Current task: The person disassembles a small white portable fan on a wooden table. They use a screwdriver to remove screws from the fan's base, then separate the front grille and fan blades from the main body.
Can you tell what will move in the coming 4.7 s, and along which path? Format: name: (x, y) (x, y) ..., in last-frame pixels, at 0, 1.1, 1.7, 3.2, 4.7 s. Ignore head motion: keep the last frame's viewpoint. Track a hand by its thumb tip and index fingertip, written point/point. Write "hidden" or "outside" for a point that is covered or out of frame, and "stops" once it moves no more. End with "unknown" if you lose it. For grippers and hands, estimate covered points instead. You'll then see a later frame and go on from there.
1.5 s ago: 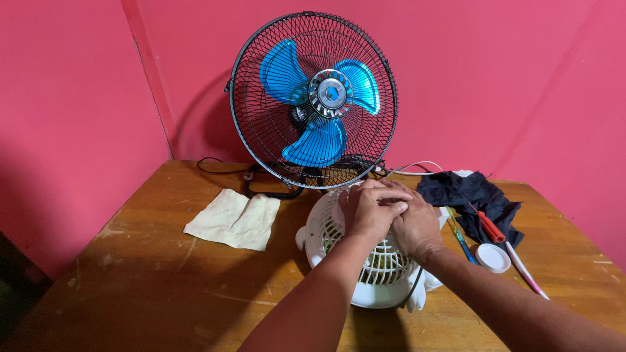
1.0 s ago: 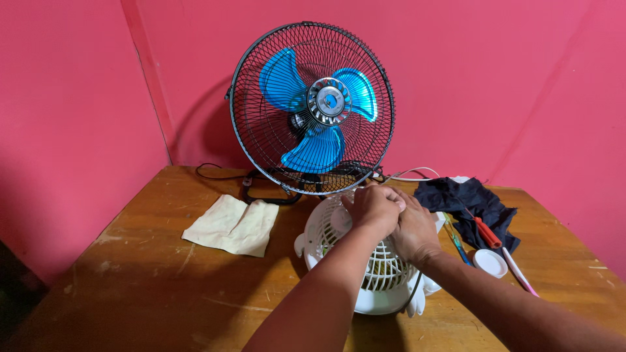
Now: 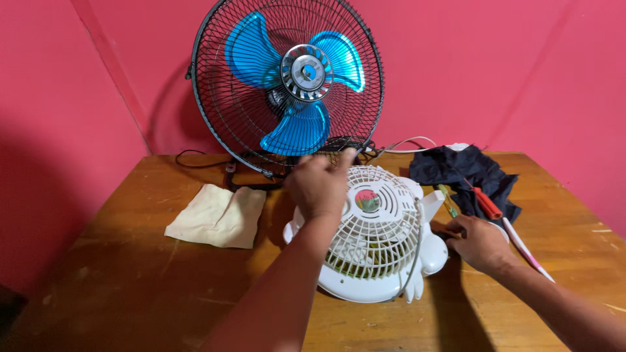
black-handled screwdriver: (452, 232) (499, 231) (484, 237) (456, 231) (460, 227)
left hand: (352, 159)/(333, 173) (429, 234)/(428, 197) (429, 233)/(424, 197) (418, 227)/(442, 183) (477, 245)/(459, 221)
right hand: (448, 242)/(451, 228) (510, 233)/(510, 225) (489, 233)/(495, 232) (458, 237)/(451, 226) (461, 227)/(445, 208)

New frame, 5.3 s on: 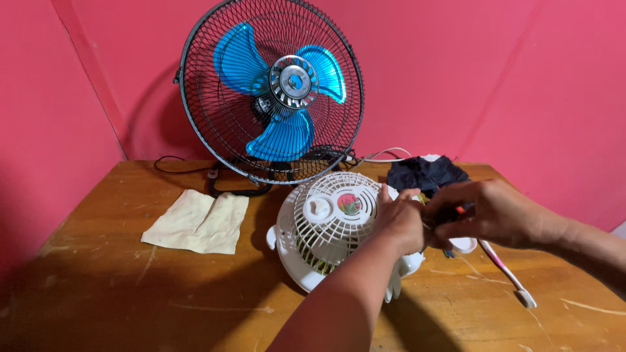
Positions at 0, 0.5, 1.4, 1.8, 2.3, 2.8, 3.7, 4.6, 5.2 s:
black-handled screwdriver: (436, 225) (438, 227) (438, 228) (447, 234) (443, 230) (440, 230) (442, 231) (477, 231) (453, 261)
left hand: (451, 254)/(438, 226) (452, 248)/(439, 220) (449, 247)/(443, 220) (442, 241)/(442, 227) (441, 235)/(445, 219) (449, 251)/(440, 221) (449, 248)/(442, 226) (385, 273)/(391, 265) (413, 269)/(412, 260)
right hand: (439, 228)/(431, 210) (444, 217)/(445, 201) (440, 226)/(425, 207) (456, 226)/(441, 227) (452, 222)/(462, 207) (448, 223)/(455, 213) (451, 225)/(457, 212) (492, 215)/(478, 228) (426, 278)/(436, 266)

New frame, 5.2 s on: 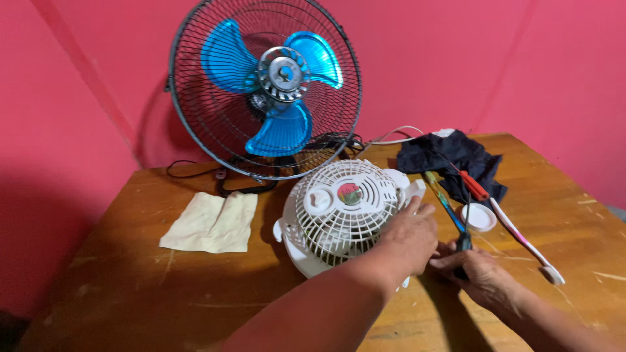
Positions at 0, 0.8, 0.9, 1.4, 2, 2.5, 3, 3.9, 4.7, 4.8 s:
small white portable fan: (350, 227) (363, 227) (363, 228) (360, 229) (357, 237) (350, 230) (368, 212) (383, 208) (392, 203) (395, 199)
black-handled screwdriver: (465, 243) (445, 251) (445, 252) (442, 249) (456, 238) (454, 234) (470, 241) (502, 209) (488, 224) (496, 217)
gray fan power cord: hidden (399, 256) (399, 256) (399, 256) (399, 256) (399, 256) (381, 223) (332, 187) (348, 176) (349, 175)
left hand: (419, 256)/(419, 247) (420, 252)/(424, 222) (420, 251)/(423, 222) (420, 245)/(426, 218) (409, 279)/(415, 269) (385, 254)/(382, 243) (383, 278)/(359, 263) (311, 227)/(316, 230) (321, 206)/(324, 211) (322, 200)/(326, 208)
right hand: (438, 263)/(447, 249) (439, 227)/(427, 226) (439, 228)/(426, 226) (436, 223)/(426, 224) (433, 229)/(425, 232) (427, 216)/(421, 220) (450, 212)/(445, 217) (478, 188)/(472, 194) (453, 225)/(454, 218) (460, 218)/(458, 211)

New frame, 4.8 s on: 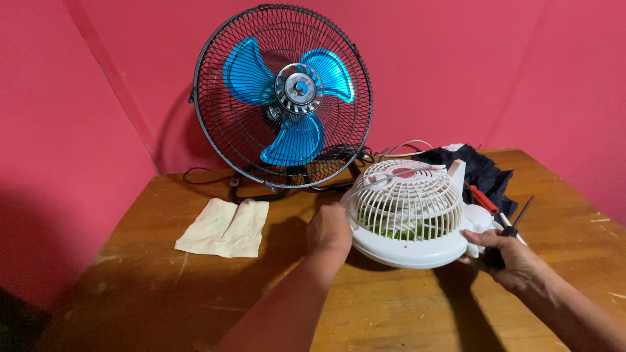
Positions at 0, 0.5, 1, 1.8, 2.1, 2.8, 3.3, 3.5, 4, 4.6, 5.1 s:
small white portable fan: (407, 213) (417, 222) (398, 263) (384, 260) (373, 257) (376, 240) (376, 235) (371, 238) stops
black-handled screwdriver: (508, 235) (521, 239) (500, 255) (473, 253) (479, 249) (504, 253) (489, 252) (486, 253) (465, 248) (457, 247) (454, 242)
gray fan power cord: (364, 186) (363, 187) (402, 172) (417, 215) (417, 215) (417, 215) (417, 215) (417, 215) (417, 215) (416, 209) (400, 156)
left hand: (336, 211)/(340, 220) (330, 193)/(323, 196) (381, 185)/(361, 176) (391, 188)/(353, 175) (420, 219)/(370, 180) (434, 238)/(405, 184) (434, 239)/(418, 188) (435, 237)/(418, 188) (432, 235)/(413, 189) (422, 181)/(410, 194) (378, 144)/(372, 146)
right hand: (471, 234)/(469, 228) (495, 240)/(488, 229) (471, 268)/(491, 267) (447, 262)/(464, 261) (453, 258)/(465, 262) (512, 257)/(515, 255) (494, 253)/(499, 252) (491, 252)/(500, 255) (462, 243)/(473, 245) (455, 241)/(458, 235) (449, 249)/(456, 241)

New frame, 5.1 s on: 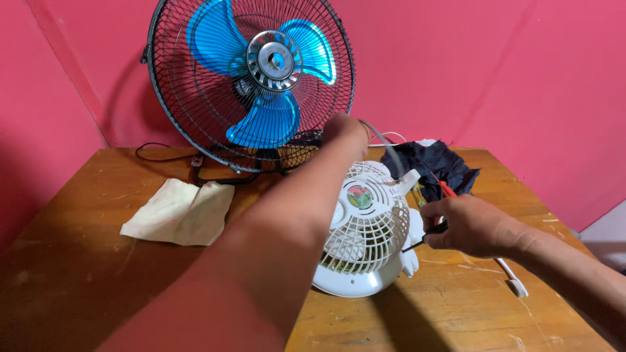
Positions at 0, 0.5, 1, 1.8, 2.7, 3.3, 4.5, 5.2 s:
black-handled screwdriver: (432, 235) (435, 234) (430, 231) (426, 228) (427, 227) (427, 232) (420, 226) (422, 222)
gray fan power cord: (385, 143) (391, 158) (391, 158) hidden hidden hidden hidden hidden
left hand: (362, 128)/(356, 129) (398, 170)/(378, 140) (393, 183)/(374, 158) (414, 212)/(381, 166) (412, 211)/(380, 164) (410, 212)/(379, 166) (398, 219)/(408, 188) (436, 250)/(430, 218)
right hand: (427, 242)/(435, 234) (430, 242)/(441, 235) (428, 225)/(440, 217) (433, 227)/(438, 219) (420, 236)/(407, 208) (425, 236)/(410, 216) (424, 227)/(411, 205) (430, 222)/(433, 211)

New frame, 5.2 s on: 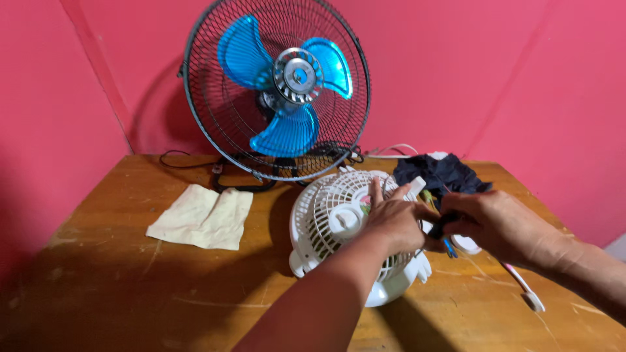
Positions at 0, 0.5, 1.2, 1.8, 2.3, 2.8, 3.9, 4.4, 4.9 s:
right hand: (444, 231)/(447, 220) (450, 226)/(459, 212) (460, 232)/(449, 221) (453, 223)/(446, 209) (461, 223)/(459, 207) (457, 226)/(459, 212) (451, 228)/(453, 214) (453, 226)/(449, 215) (453, 229)/(457, 215)

